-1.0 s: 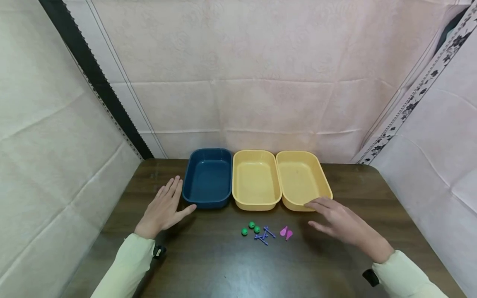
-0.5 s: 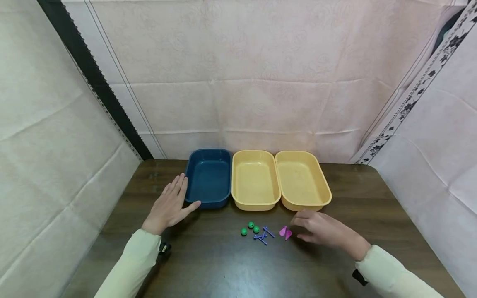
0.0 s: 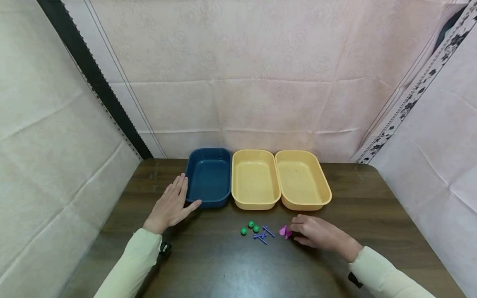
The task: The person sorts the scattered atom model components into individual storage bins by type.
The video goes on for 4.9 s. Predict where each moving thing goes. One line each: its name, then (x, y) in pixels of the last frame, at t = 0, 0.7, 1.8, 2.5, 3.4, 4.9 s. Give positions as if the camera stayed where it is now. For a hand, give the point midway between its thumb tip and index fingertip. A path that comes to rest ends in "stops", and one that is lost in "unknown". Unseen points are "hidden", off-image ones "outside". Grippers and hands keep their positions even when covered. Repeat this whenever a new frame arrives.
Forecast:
pink teardrop-shaped model piece: (288, 234) (287, 237) (280, 220) (263, 190) (229, 174) (216, 192)
right hand: (290, 236) (288, 238) (283, 222) (266, 193) (230, 177) (226, 177)

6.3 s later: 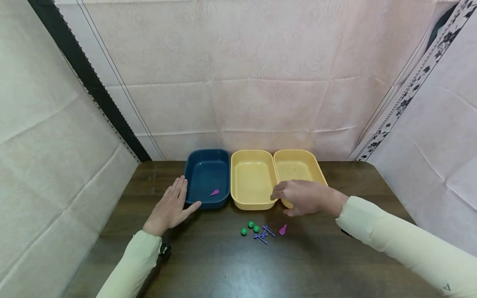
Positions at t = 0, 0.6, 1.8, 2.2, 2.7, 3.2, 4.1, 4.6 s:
pink teardrop-shaped model piece: (282, 230) (282, 230) (285, 229) (283, 218) (274, 207) (258, 195) (232, 184) (218, 183)
right hand: (276, 207) (280, 225) (287, 231) (284, 221) (273, 207) (257, 198) (231, 187) (218, 186)

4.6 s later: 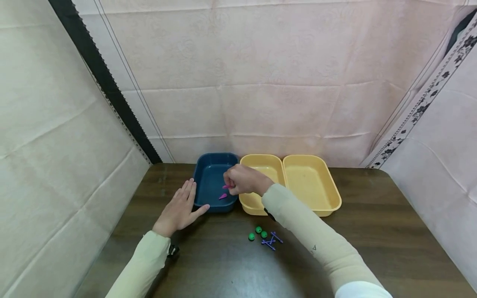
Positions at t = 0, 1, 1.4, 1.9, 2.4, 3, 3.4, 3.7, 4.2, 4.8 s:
pink teardrop-shaped model piece: (227, 186) (225, 200) stops
green atom ball: (252, 237) (252, 237) (252, 237) (252, 237) (252, 236) (255, 216) (262, 205) (266, 199) (272, 190) (271, 186)
right hand: (227, 189) (236, 201) (242, 222) (247, 238) (249, 240) (253, 222) (259, 211) (264, 204) (270, 195) (268, 190)

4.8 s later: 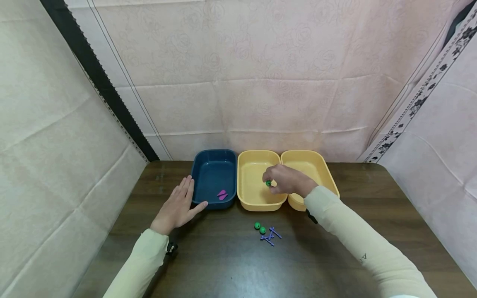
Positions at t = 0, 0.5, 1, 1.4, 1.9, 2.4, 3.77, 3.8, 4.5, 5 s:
green atom ball: (268, 183) (274, 195) stops
green atom ball: (257, 225) (257, 225) (257, 225) (257, 225) (257, 225) (257, 225) (257, 227) (257, 227) (262, 207) (268, 194)
right hand: (266, 186) (264, 182) (264, 190) (261, 203) (257, 219) (255, 228) (254, 230) (254, 230) (258, 208) (267, 195)

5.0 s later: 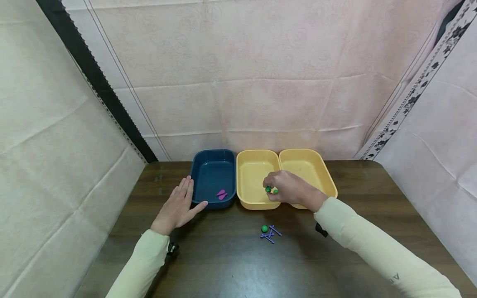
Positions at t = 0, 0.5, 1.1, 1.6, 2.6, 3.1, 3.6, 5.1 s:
green atom ball: (268, 190) (268, 184) (260, 197) (260, 197) (260, 197) (260, 197) (260, 197) hidden
green atom ball: (265, 228) (265, 228) (265, 228) (265, 228) (265, 228) (265, 228) (265, 228) (269, 198)
right hand: (266, 193) (265, 189) (263, 182) (268, 189) (266, 223) (264, 230) (261, 231) (268, 203)

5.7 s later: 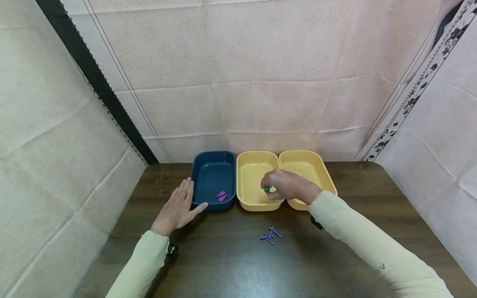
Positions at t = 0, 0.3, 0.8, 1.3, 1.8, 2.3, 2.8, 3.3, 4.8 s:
blue bond stick: (275, 232) (275, 232) (275, 232) (275, 232) (275, 232) (275, 232) (275, 232) (276, 231) (283, 214)
right hand: (267, 194) (266, 194) (265, 185) (267, 195) (273, 213) (276, 230) (278, 236) (279, 235) (289, 219)

